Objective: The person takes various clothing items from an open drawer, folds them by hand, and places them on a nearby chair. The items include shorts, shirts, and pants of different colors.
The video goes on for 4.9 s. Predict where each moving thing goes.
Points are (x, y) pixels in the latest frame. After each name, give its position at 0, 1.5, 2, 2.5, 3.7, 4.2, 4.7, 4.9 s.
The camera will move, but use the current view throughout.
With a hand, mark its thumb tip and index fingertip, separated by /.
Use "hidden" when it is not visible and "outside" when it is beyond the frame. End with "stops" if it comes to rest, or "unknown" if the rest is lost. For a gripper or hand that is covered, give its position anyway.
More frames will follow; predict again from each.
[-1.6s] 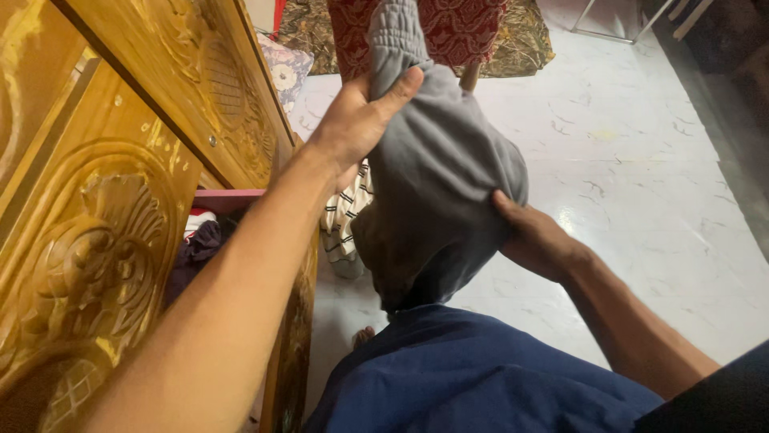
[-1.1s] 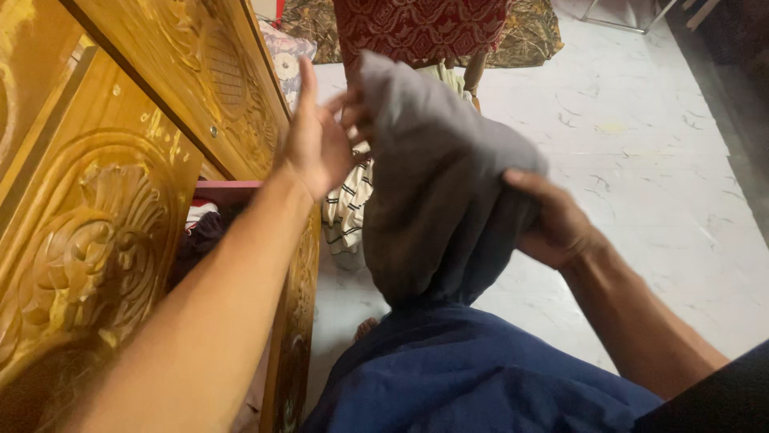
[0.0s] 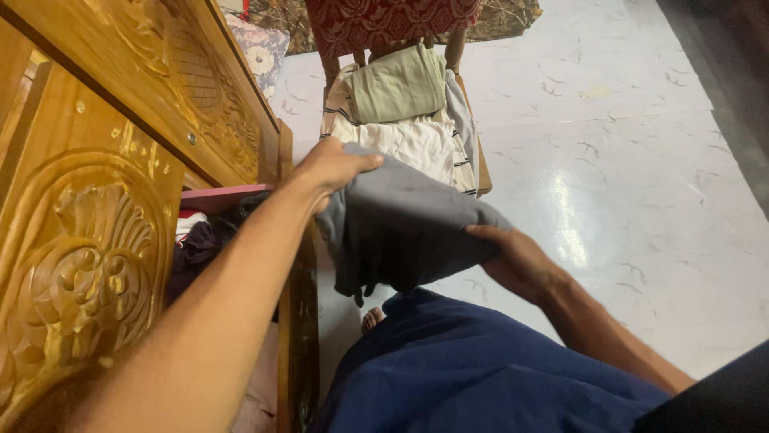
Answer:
gray sweatpants: (406, 223) outside (412, 89) (400, 87) (396, 142) stops
white pants with elastic waistband: hidden hidden hidden hidden (223, 336) (223, 336) (215, 317) (216, 326)
left hand: (388, 161)/(368, 153) outside (352, 119)/(349, 98) (346, 98)/(327, 74) outside outside outside outside
right hand: (466, 231)/(451, 215) outside (475, 121)/(462, 118) (457, 89)/(451, 85) (272, 288)/(271, 295) outside outside/(196, 424) (191, 432)/(205, 417)

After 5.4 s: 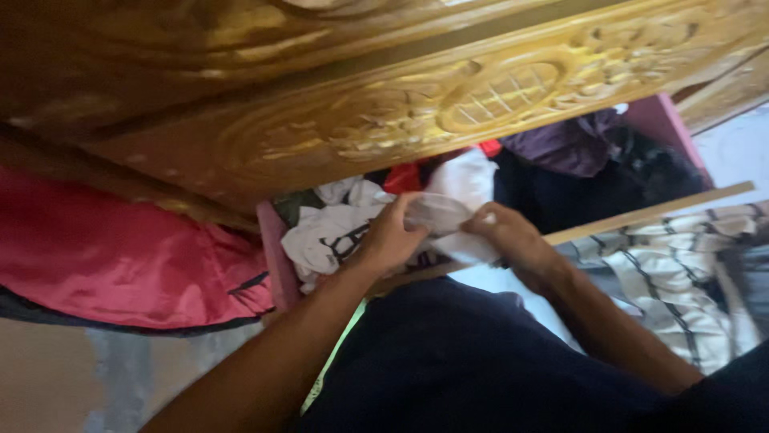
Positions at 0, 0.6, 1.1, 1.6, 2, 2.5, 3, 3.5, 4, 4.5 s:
white pants with elastic waistband: (454, 210) (509, 261) (545, 257) (702, 301) (712, 323) outside outside outside outside outside
left hand: (424, 230)/(417, 199) (507, 259)/(499, 247) outside/(753, 296) outside/(755, 366) (726, 396)/(726, 379) outside outside outside outside outside
right hand: (473, 226)/(473, 230) (594, 298)/(591, 269) (676, 337)/(647, 313) outside outside outside outside outside outside outside

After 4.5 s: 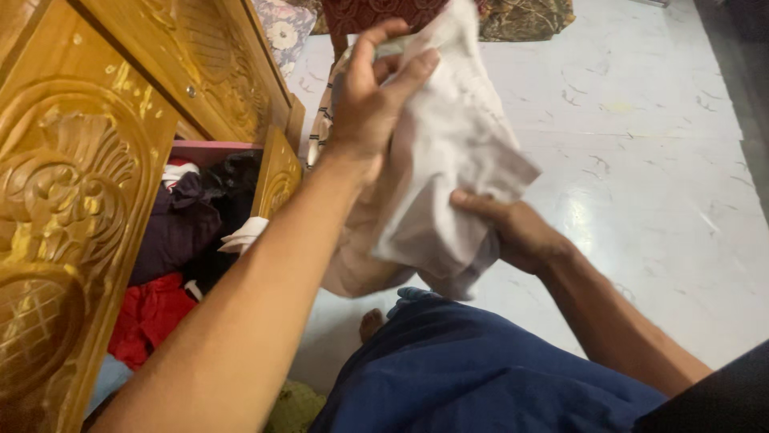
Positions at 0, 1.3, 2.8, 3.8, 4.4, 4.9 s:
white pants with elastic waistband: (439, 174) (459, 217) (429, 96) (400, 101) stops
left hand: (437, 72)/(411, 36) (500, 112)/(491, 133) outside (236, 292)/(244, 285) outside outside
right hand: (463, 193)/(445, 195) (562, 164)/(503, 166) outside (271, 190)/(280, 223) (161, 366)/(181, 389) (93, 429)/outside

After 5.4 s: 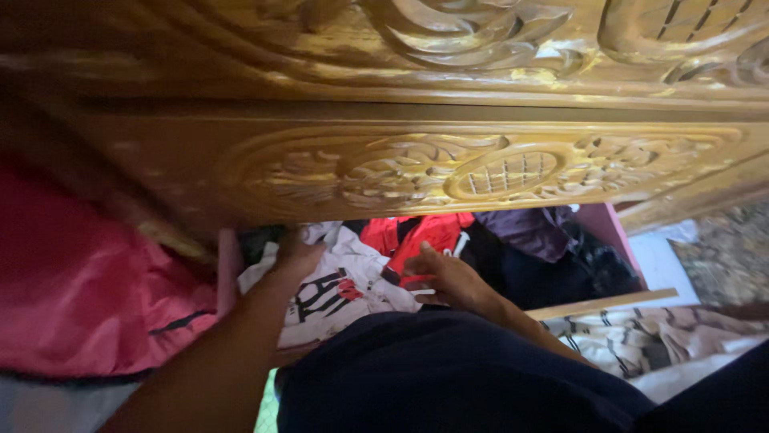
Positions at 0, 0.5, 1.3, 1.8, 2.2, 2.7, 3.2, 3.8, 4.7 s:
beige drawstring joggers: (322, 233) (343, 240) (387, 273) (402, 312) (476, 363) (609, 368) (731, 430) outside outside
left hand: (324, 243)/(308, 223) (343, 248)/(336, 251) (393, 303)/(397, 311) (404, 306)/(398, 282) (498, 379)/(500, 364) (588, 421)/(559, 380) (698, 378)/outside (731, 392)/(699, 384) outside
right hand: (424, 244)/(405, 269) (416, 242)/(399, 263) (400, 276)/(391, 265) (474, 395)/(450, 389) (542, 340)/(504, 347) (690, 350)/(652, 321) outside outside outside

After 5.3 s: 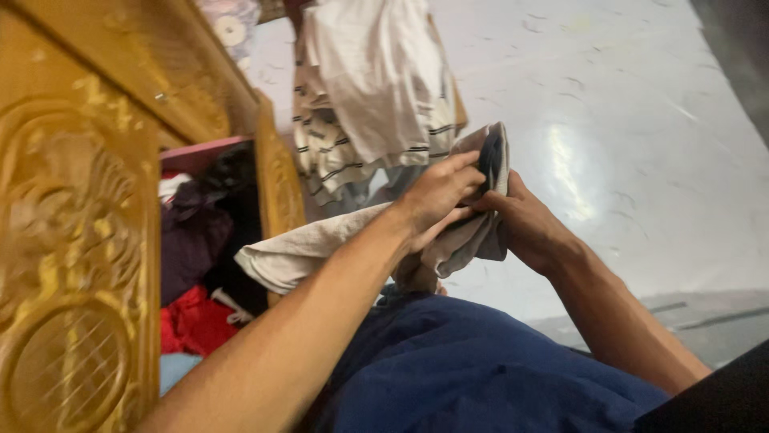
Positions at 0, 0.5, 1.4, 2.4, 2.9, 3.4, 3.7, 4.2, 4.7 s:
beige drawstring joggers: (457, 235) (519, 226) (518, 198) (493, 270) stops
left hand: (477, 177)/(488, 160) (539, 166)/(523, 178) (567, 92)/(564, 113) (517, 90)/(510, 107) (460, 118)/(460, 133) (362, 197)/(370, 196) (299, 262)/(307, 253) (241, 350)/(246, 337) (170, 416)/(175, 404)
right hand: (480, 200)/(484, 170) (553, 168)/(535, 178) (556, 124)/(566, 109) (517, 157)/(514, 156) (472, 144)/(466, 145) (395, 207)/(389, 199) (344, 248)/(339, 239) (269, 322)/(265, 312) (188, 352)/(190, 345)

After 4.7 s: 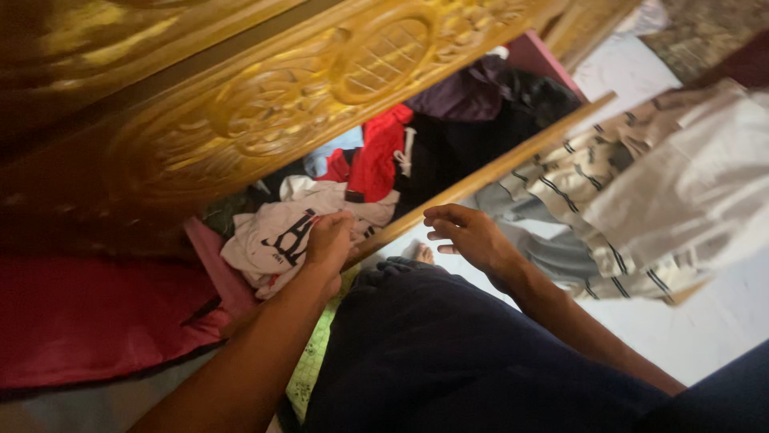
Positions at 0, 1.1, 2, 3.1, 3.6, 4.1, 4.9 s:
red T-shirt: (376, 154) (371, 141) (409, 183) (456, 255) (509, 237) (646, 233) (728, 299)
left hand: (349, 221)/(354, 217) (369, 188)/(363, 179) (457, 267)/(462, 263) (394, 182)/(421, 168) (492, 164)/(491, 157) outside (687, 196)/(688, 182)
right hand: (436, 225)/(429, 218) (425, 173)/(417, 172) (423, 170)/(432, 160) (497, 281)/(489, 287) (631, 294)/(604, 278) outside outside

